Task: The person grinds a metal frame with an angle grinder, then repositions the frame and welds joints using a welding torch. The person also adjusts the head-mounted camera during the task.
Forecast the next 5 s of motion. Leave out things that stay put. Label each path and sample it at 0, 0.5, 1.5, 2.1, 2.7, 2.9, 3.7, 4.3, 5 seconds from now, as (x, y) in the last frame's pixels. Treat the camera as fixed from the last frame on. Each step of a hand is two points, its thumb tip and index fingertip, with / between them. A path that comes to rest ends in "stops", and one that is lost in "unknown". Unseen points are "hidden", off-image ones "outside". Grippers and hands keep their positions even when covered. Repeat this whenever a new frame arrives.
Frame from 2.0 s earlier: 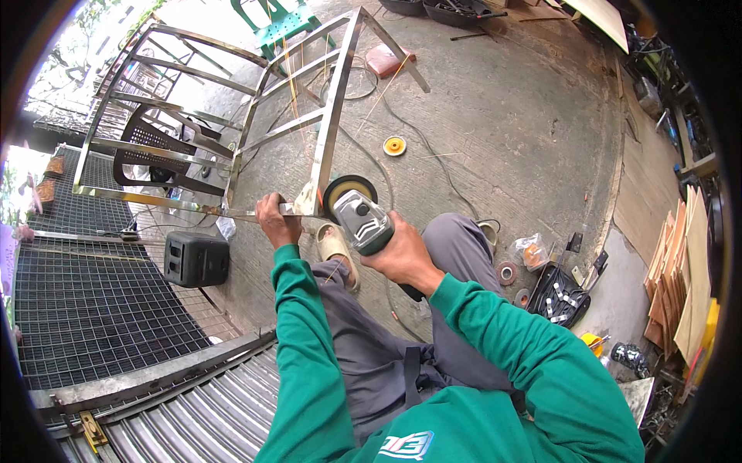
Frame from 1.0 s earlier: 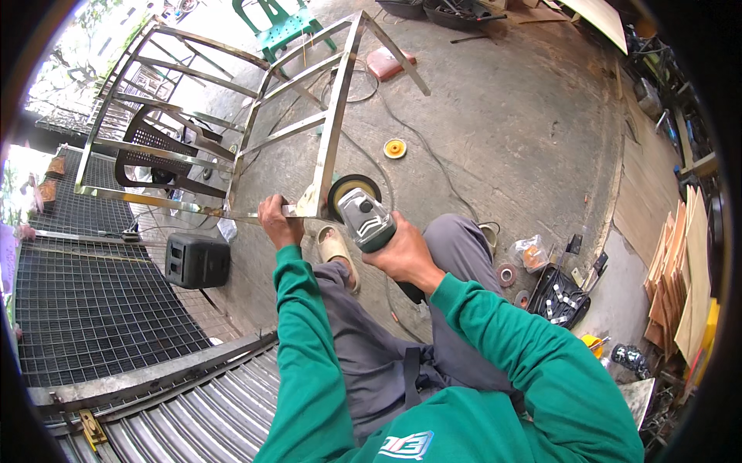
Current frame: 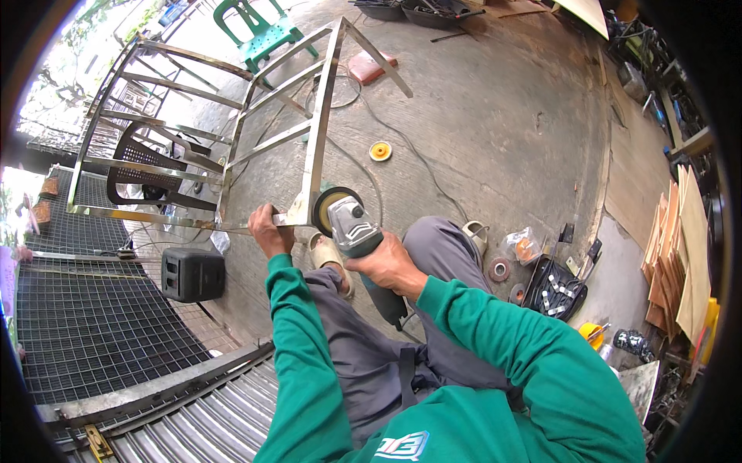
angle grinder: (365, 249) (368, 250) (455, 211) (477, 213) (456, 219) (417, 226) (297, 258) (291, 258) (295, 251)
metal chair frame: (234, 139) (236, 136) (256, 132) (265, 160) (275, 163) stops
left hand: (284, 214)/(277, 217) (285, 213)/(276, 218) (335, 222)/(333, 218) (365, 248)/(360, 237) (398, 275)/(388, 256) (407, 288)/(398, 269) (330, 264)/(334, 253) (318, 265)/(326, 253) (316, 260)/(325, 249)
right hand: (350, 264)/(359, 251) (352, 262)/(361, 256) (435, 210)/(441, 207) (466, 209)/(466, 208) (446, 197)/(440, 198) (402, 215)/(404, 213) (279, 270)/(303, 259) (279, 271)/(306, 250) (291, 257)/(297, 252)

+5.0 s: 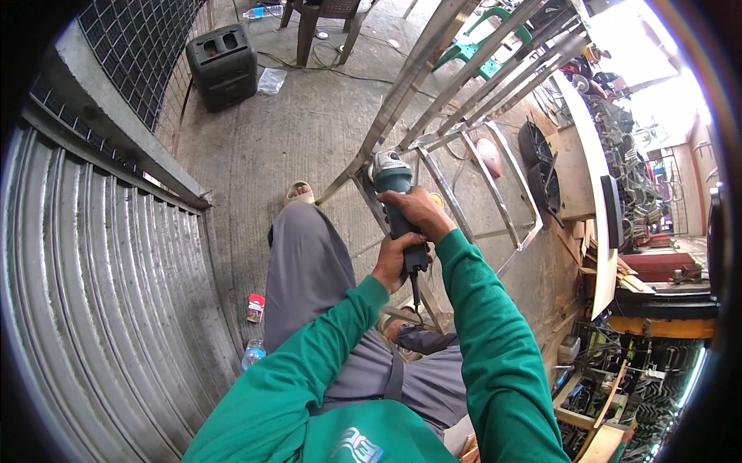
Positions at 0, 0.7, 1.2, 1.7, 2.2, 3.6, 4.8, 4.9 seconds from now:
angle grinder: (398, 204) (398, 205) (398, 196) (399, 195) (397, 190) (399, 179) (396, 184) (393, 187)
left hand: (418, 236)/(424, 236) (421, 243)/(430, 240) (414, 232)/(424, 229) (421, 235)/(429, 231) (416, 223)/(424, 220) (424, 220)/(431, 221) (424, 226)/(430, 218) (426, 229)/(431, 222)
right hand: (386, 201)/(384, 200) (386, 205)/(403, 213) (383, 197)/(399, 202) (384, 204)/(401, 202) (386, 193)/(403, 190) (392, 188)/(400, 190) (389, 193)/(408, 184) (387, 199)/(406, 187)

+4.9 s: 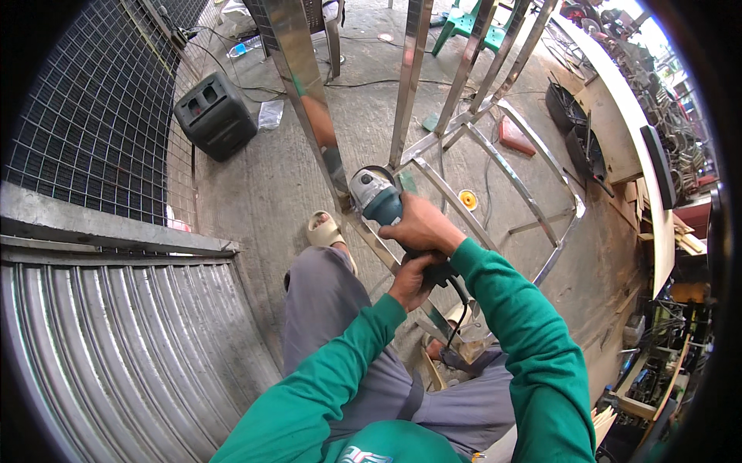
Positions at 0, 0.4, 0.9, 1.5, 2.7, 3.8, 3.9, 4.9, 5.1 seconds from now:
angle grinder: (390, 214) (393, 220) (400, 224) (399, 239) (398, 244) (396, 240) (396, 240) (400, 232) (396, 227)
left hand: (435, 254)/(443, 243) (440, 261)/(448, 250) (442, 257)/(452, 255) (447, 270)/(452, 263) (443, 272)/(447, 269) (440, 272)/(445, 268) (439, 272)/(444, 268) (433, 263)/(439, 260) (425, 257)/(435, 256)
right hand: (382, 232)/(407, 208) (388, 238)/(411, 215) (386, 237)/(413, 230) (381, 251)/(409, 242) (377, 254)/(407, 247) (379, 244)/(403, 246) (377, 245)/(402, 246) (379, 229)/(404, 239) (374, 224)/(401, 231)

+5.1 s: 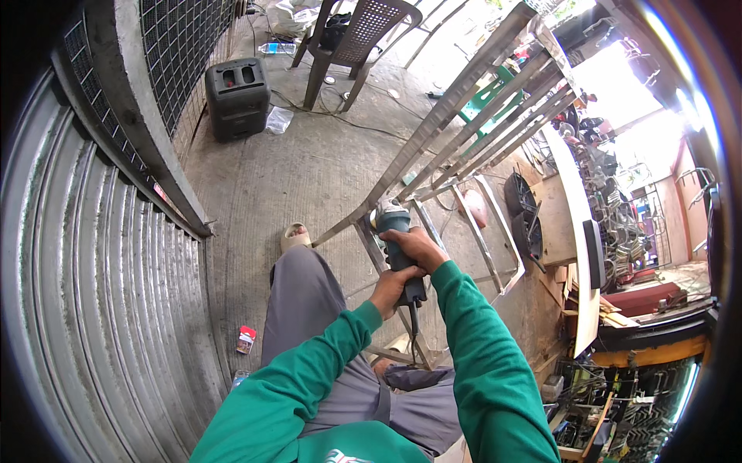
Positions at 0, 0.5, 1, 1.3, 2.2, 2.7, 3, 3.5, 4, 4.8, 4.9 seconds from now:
right hand: (383, 237)/(396, 250) (383, 246)/(399, 262) (382, 240)/(394, 248) (383, 240)/(397, 245) (382, 241)/(398, 239) stops

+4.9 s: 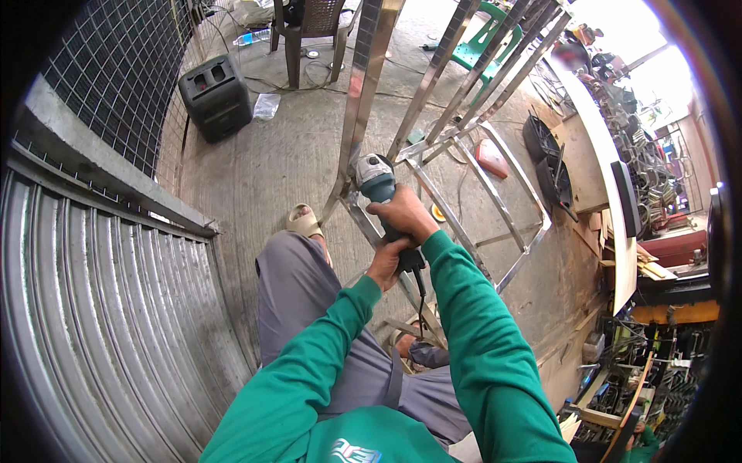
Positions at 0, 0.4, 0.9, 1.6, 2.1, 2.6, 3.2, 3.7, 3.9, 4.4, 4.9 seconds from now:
angle grinder: (384, 203) (384, 200) (397, 221) (390, 226) (391, 226) (392, 227) (394, 223) (400, 227) (397, 229) (389, 227) (382, 231)
left hand: (409, 239)/(416, 234) (416, 233)/(417, 225) (428, 257)/(430, 250) (431, 252)/(430, 248) (432, 252)/(429, 251) (431, 256)/(428, 250) (429, 252)/(428, 249) (430, 254)/(430, 252) (429, 257)/(427, 254) (424, 255)/(422, 251) (419, 258)/(418, 255)
right hand: (372, 209)/(392, 202) (371, 206)/(386, 206) (382, 224)/(400, 223) (371, 222)/(390, 229) (375, 225)/(392, 230) (373, 225)/(390, 232) (372, 220)/(391, 229) (380, 217)/(397, 230) (378, 222)/(397, 234) (371, 221)/(392, 232) (363, 228)/(382, 236)

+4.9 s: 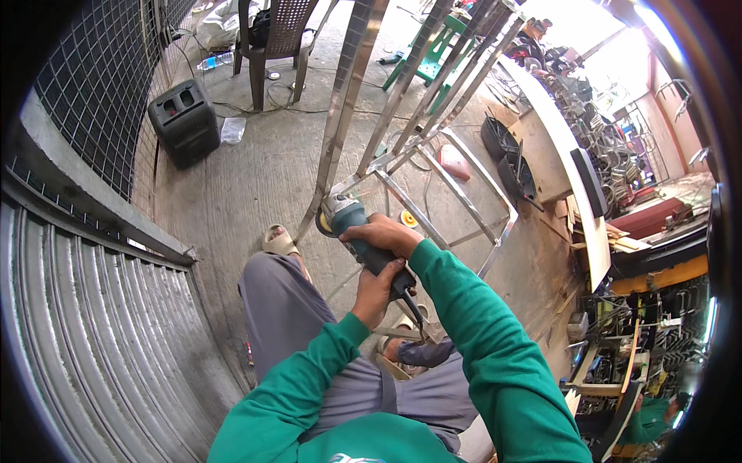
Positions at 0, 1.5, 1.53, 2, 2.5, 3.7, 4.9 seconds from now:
angle grinder: (362, 240) (476, 304) (478, 307) (487, 318) (505, 321) (509, 311) (522, 324)
left hand: (400, 260)/(398, 259) (469, 352)/(456, 346) (471, 353)/(458, 349) (473, 351)/(462, 346) (490, 344)/(481, 341) (486, 326)/(487, 309) (432, 345)/(436, 341)
right hand: (344, 238)/(361, 245) (469, 315)/(471, 297) (472, 316)/(474, 299) (489, 319)/(487, 306) (508, 322)/(500, 311) (508, 310)/(499, 303) (522, 321)/(519, 313)

